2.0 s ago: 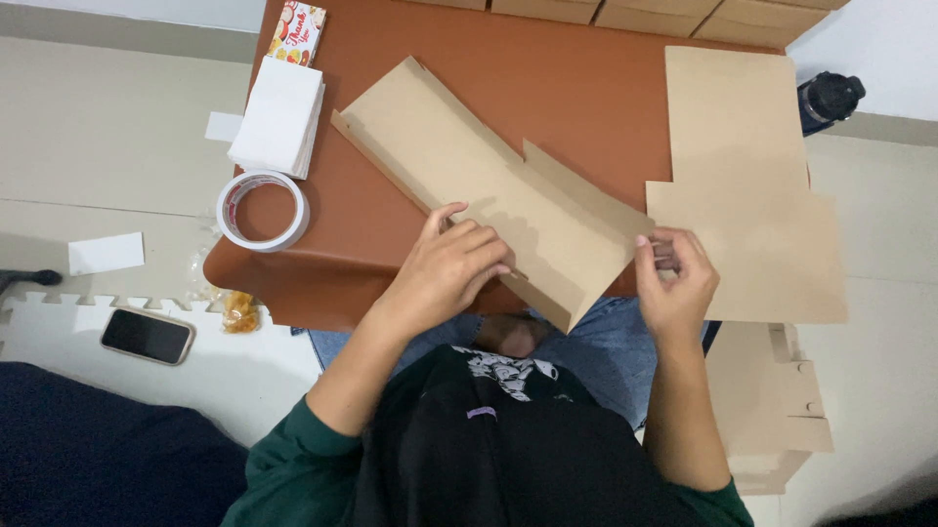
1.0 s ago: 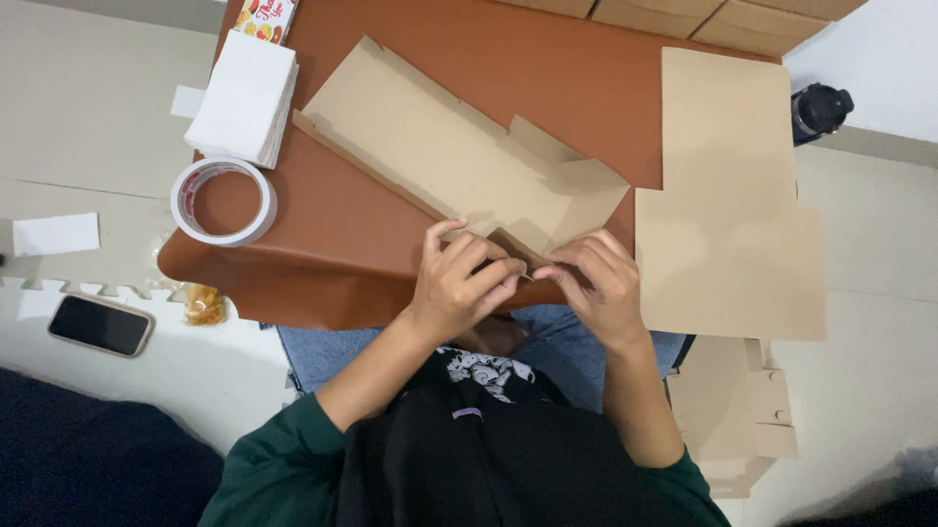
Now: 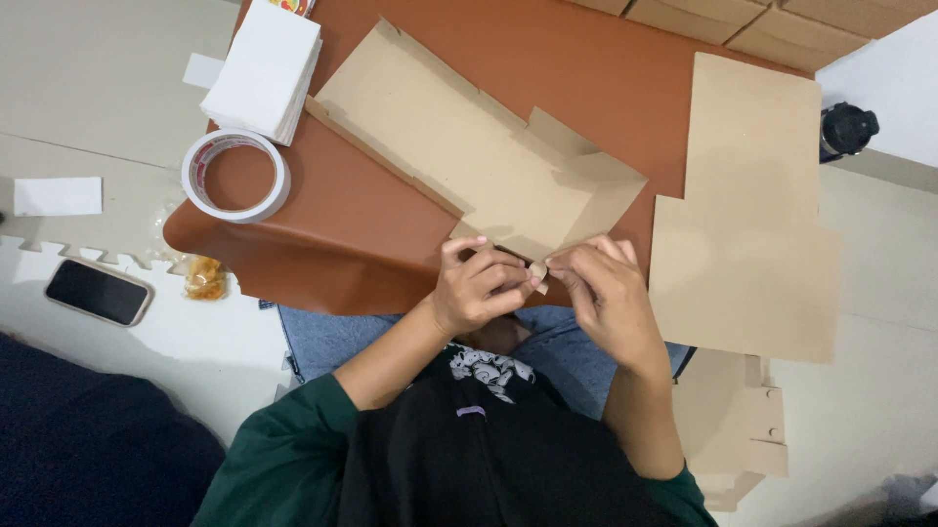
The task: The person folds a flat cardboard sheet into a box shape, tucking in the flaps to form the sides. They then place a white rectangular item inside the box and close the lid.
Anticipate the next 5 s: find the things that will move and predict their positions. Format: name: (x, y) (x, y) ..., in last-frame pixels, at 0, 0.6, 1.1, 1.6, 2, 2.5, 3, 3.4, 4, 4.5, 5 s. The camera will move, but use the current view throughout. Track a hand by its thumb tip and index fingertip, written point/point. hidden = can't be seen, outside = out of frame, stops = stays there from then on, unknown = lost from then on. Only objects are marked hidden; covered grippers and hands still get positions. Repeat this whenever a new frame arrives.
brown cardboard folding box: (476, 158) (474, 159) (469, 152) (493, 154) (486, 160) (481, 162) (484, 161) (488, 161) (484, 157) (481, 146) (498, 129)
left hand: (539, 274)/(526, 291) (542, 270)/(523, 282) (531, 270)/(539, 263) (416, 239)/(427, 251) (485, 282)/(474, 278) (467, 294)/(459, 280) (467, 296)/(467, 273) (469, 294)/(470, 273) (478, 293)/(480, 281) (485, 286)/(468, 266) (448, 233)/(480, 221)
right hand: (555, 263)/(546, 272) (553, 259)/(550, 256) (548, 255)/(549, 266) (612, 231)/(587, 226) (534, 256)/(520, 256) (484, 282)/(483, 300) (481, 283)/(482, 296) (489, 283)/(486, 293) (494, 270)/(489, 263) (525, 251)/(516, 269) (545, 242)/(546, 213)

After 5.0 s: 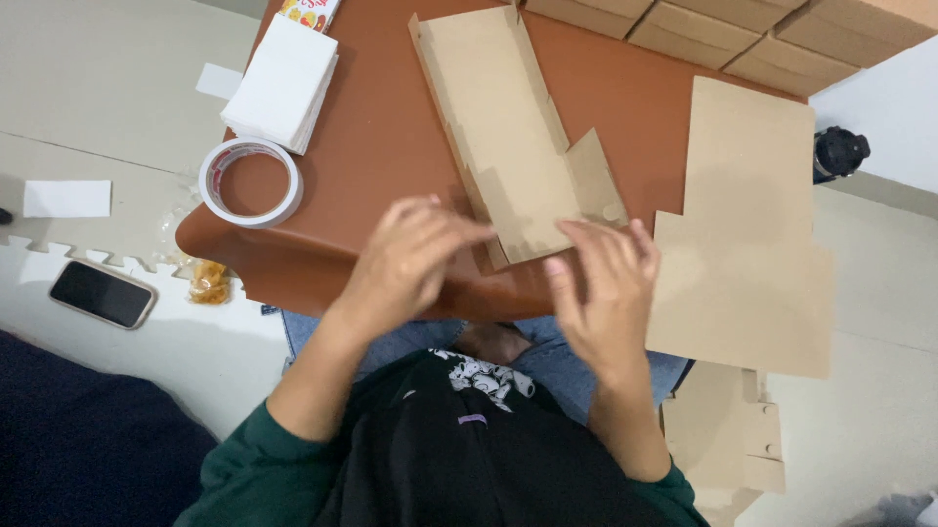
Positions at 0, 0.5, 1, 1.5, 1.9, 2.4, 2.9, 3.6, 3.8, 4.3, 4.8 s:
brown cardboard folding box: (509, 146) (507, 143) (540, 145) (495, 154) (530, 157) (557, 175) (554, 174) (549, 173) (548, 174) (552, 167) (533, 154)
left hand: (459, 244)/(490, 234) (429, 141)/(450, 155) (463, 161)/(486, 179) (447, 176)/(449, 176) (522, 209)/(538, 203) (549, 235)/(549, 229) (541, 223)/(535, 222) (550, 221)/(543, 225) (549, 221)/(542, 223) (550, 252)/(557, 232) (514, 208)/(518, 212)
right hand: (552, 256)/(553, 228) (533, 261)/(528, 261) (556, 258)/(550, 255) (584, 265)/(580, 266) (550, 253)/(546, 251) (553, 244)/(543, 253) (548, 248)/(546, 265) (559, 248)/(553, 271) (560, 243)/(556, 265) (565, 242)/(564, 257) (564, 230)/(546, 241)

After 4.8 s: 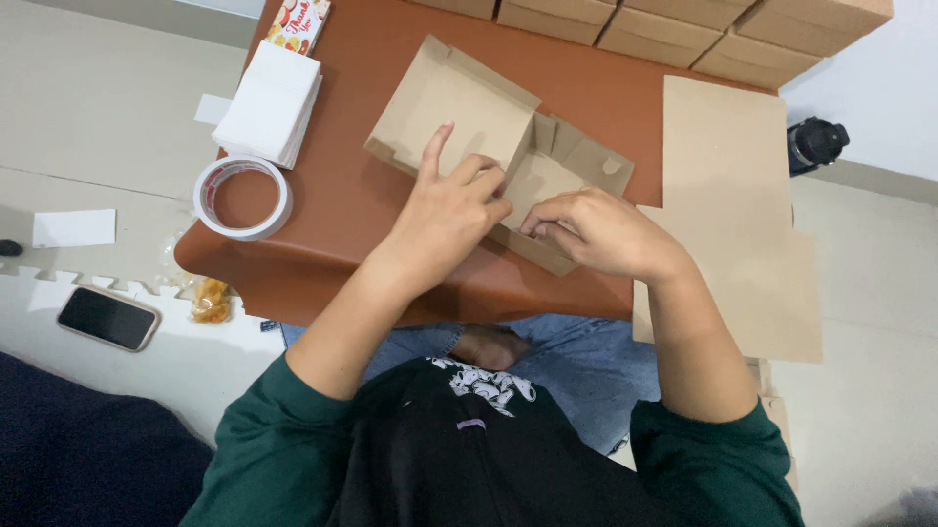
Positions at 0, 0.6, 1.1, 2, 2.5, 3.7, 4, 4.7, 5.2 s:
brown cardboard folding box: (506, 154) (491, 151) (482, 152) (499, 175) (504, 178) (511, 175) (516, 175) (500, 157) (494, 157)
left hand: (493, 207)/(496, 211) (489, 286)/(484, 249) (435, 252)/(432, 228) (485, 256)/(473, 263) (484, 259)/(482, 267) (490, 267)/(478, 237) (495, 269)/(481, 237) (493, 236)/(503, 226) (441, 247)/(433, 204)
right hand: (541, 224)/(526, 236) (548, 228)/(533, 222) (522, 206)/(528, 208) (499, 237)/(502, 242) (500, 237)/(501, 243) (500, 228)/(489, 237) (500, 220)/(487, 231) (520, 191)/(499, 172) (535, 239)/(587, 194)

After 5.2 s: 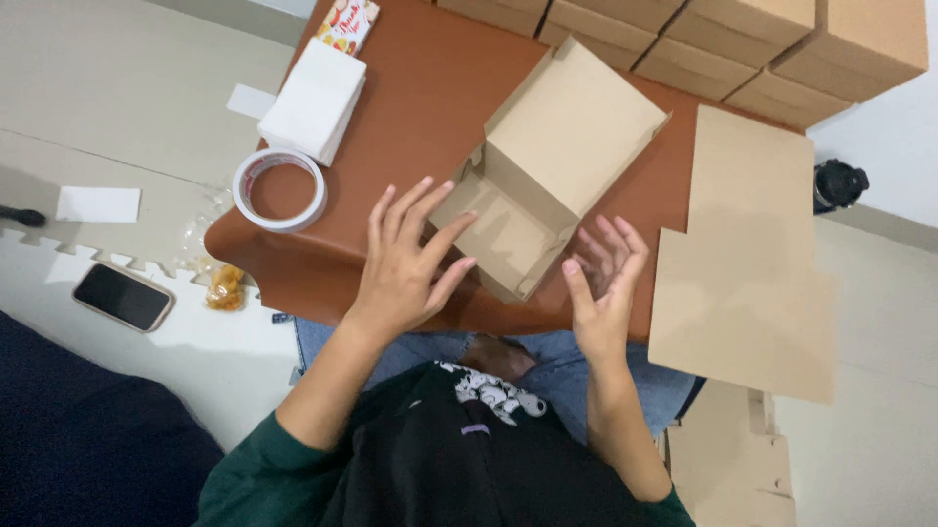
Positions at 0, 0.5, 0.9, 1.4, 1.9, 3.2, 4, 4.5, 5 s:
brown cardboard folding box: (538, 176) (541, 176) (523, 175) (553, 182) (565, 198) (569, 194) (560, 209) (565, 219) (590, 216)
left hand: (477, 258)/(473, 215) (499, 298)/(514, 276) (389, 162)/(376, 101) (468, 205)/(457, 205) (509, 241)/(501, 240) (521, 249)/(510, 239) (516, 272)/(516, 198) (526, 281)/(528, 274) (595, 308)/(587, 296)
right hand: (568, 258)/(621, 220) (607, 228)/(606, 206) (498, 315)/(510, 270) (525, 269)/(539, 235) (501, 255)/(499, 266) (513, 250)/(510, 263) (530, 285)/(525, 289) (681, 256)/(664, 266) (621, 301)/(622, 302)

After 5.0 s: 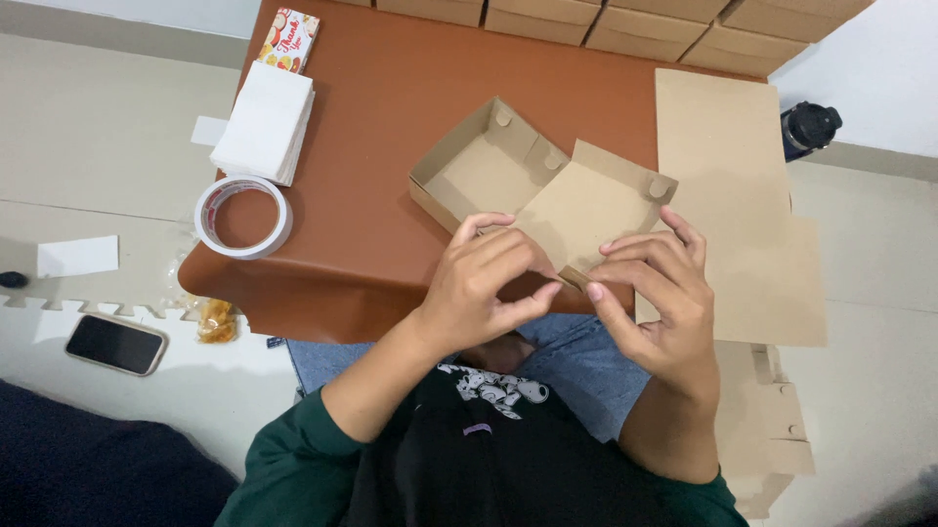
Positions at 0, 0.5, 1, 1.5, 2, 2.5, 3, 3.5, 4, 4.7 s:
brown cardboard folding box: (542, 198) (538, 199) (535, 195) (531, 196) (523, 194) (531, 168) (507, 136) (489, 129) (482, 126) (482, 126)
white rectangular paper sheet: (262, 120) (262, 120) (262, 120) (262, 120) (262, 120) (262, 120) (262, 120) (262, 120) (253, 116) (200, 106)
left hand: (562, 289)/(552, 278) (557, 294)/(551, 305) (556, 295)/(546, 308) (561, 298)/(558, 289) (575, 280)/(573, 287) (494, 232)/(476, 205) (482, 248)/(493, 241) (443, 245)/(438, 209) (218, 209)/(205, 177) (224, 197)/(187, 160)
right hand: (585, 279)/(586, 279) (580, 288)/(563, 275) (573, 291)/(556, 286) (582, 291)/(578, 296) (591, 265)/(593, 278) (663, 202)/(651, 210) (531, 208)/(544, 151) (500, 231)/(492, 198) (249, 177)/(247, 160) (234, 142)/(230, 142)

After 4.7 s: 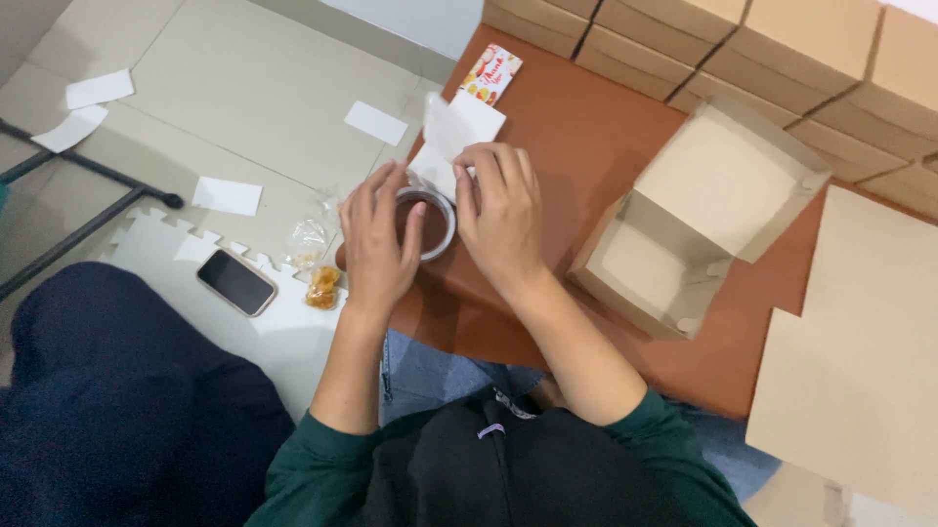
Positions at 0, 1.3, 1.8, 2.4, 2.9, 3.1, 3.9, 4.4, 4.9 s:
brown cardboard folding box: (698, 220) (694, 217) (700, 225) (675, 276) (693, 274) (682, 275) (672, 275) (700, 219) outside
white rectangular paper sheet: (453, 135) (652, 268) (657, 266) hidden hidden hidden hidden hidden hidden
left hand: (421, 206)/(405, 167) (630, 209)/(638, 218) (649, 181)/(642, 196) (603, 225)/(645, 209) (596, 304)/(644, 264) (598, 301)/(629, 272) (594, 303)/(618, 281) (617, 251)/(630, 210) outside
right hand: (462, 169)/(461, 169) (676, 274)/(680, 273) (770, 254)/(756, 236) (733, 297)/(743, 254) (707, 358)/(735, 298) (713, 350)/(716, 307) (696, 349)/(705, 321) (720, 294)/(744, 269) (789, 41)/(803, 10)

